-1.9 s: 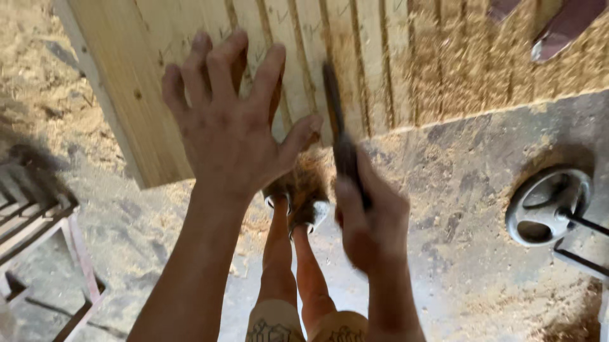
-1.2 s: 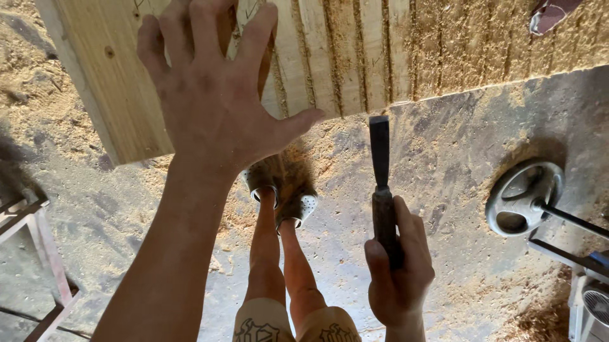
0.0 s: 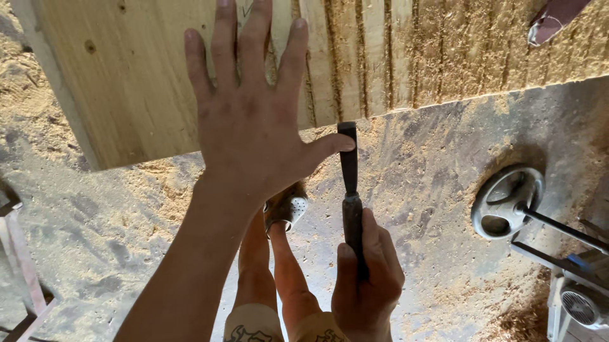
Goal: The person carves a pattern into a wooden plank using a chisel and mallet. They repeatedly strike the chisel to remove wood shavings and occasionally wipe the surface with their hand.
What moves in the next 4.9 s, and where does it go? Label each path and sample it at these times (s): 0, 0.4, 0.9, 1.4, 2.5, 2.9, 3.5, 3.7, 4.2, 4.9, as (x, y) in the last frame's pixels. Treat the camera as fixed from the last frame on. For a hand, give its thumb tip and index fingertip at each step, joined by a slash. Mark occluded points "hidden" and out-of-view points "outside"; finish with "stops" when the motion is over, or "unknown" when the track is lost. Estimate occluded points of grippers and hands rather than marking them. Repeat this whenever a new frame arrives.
dark-handled wood chisel: (352, 197) (352, 176) (352, 196) (342, 195) (342, 194) (341, 196) (348, 185) (339, 192) (350, 185) (349, 196)
left hand: (348, 139)/(300, 26) (351, 124)/(301, 25) (345, 149)/(301, 33) (342, 150)/(298, 32) (354, 147)/(302, 39) (359, 140)/(308, 31) (355, 149)/(305, 32) (358, 149)/(305, 28) (353, 153)/(302, 37) (354, 144)/(301, 39)
right hand: (353, 244)/(369, 209) (350, 224)/(366, 190) (348, 245)/(366, 210) (329, 274)/(364, 211) (342, 244)/(353, 204) (344, 242)/(355, 204) (344, 242)/(357, 202) (344, 243)/(352, 204) (374, 227)/(345, 188) (361, 247)/(357, 210)

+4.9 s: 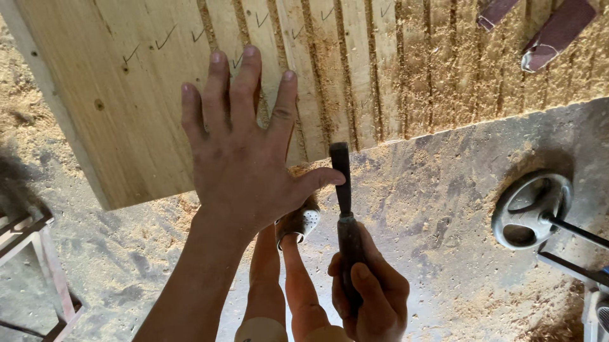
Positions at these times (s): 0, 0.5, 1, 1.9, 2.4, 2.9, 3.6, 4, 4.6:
dark-handled wood chisel: (345, 217) (343, 222) (341, 211) (336, 206) (334, 203) (333, 142) (478, 248) (452, 193) (355, 193)
left hand: (340, 173)/(285, 78) (341, 172)/(285, 77) (339, 168)/(286, 75) (339, 176)/(286, 81) (345, 180)/(287, 77) (328, 153)/(281, 71) (310, 97)/outside (332, 146)/(311, 70) (320, 146)/(325, 109)
right hand: (356, 268)/(354, 229) (350, 269)/(356, 230) (345, 257)/(352, 215) (344, 249)/(348, 216) (345, 249)/(350, 218) (345, 212)/(355, 175) (448, 315)/(446, 255) (436, 247)/(436, 192) (369, 228)/(374, 193)

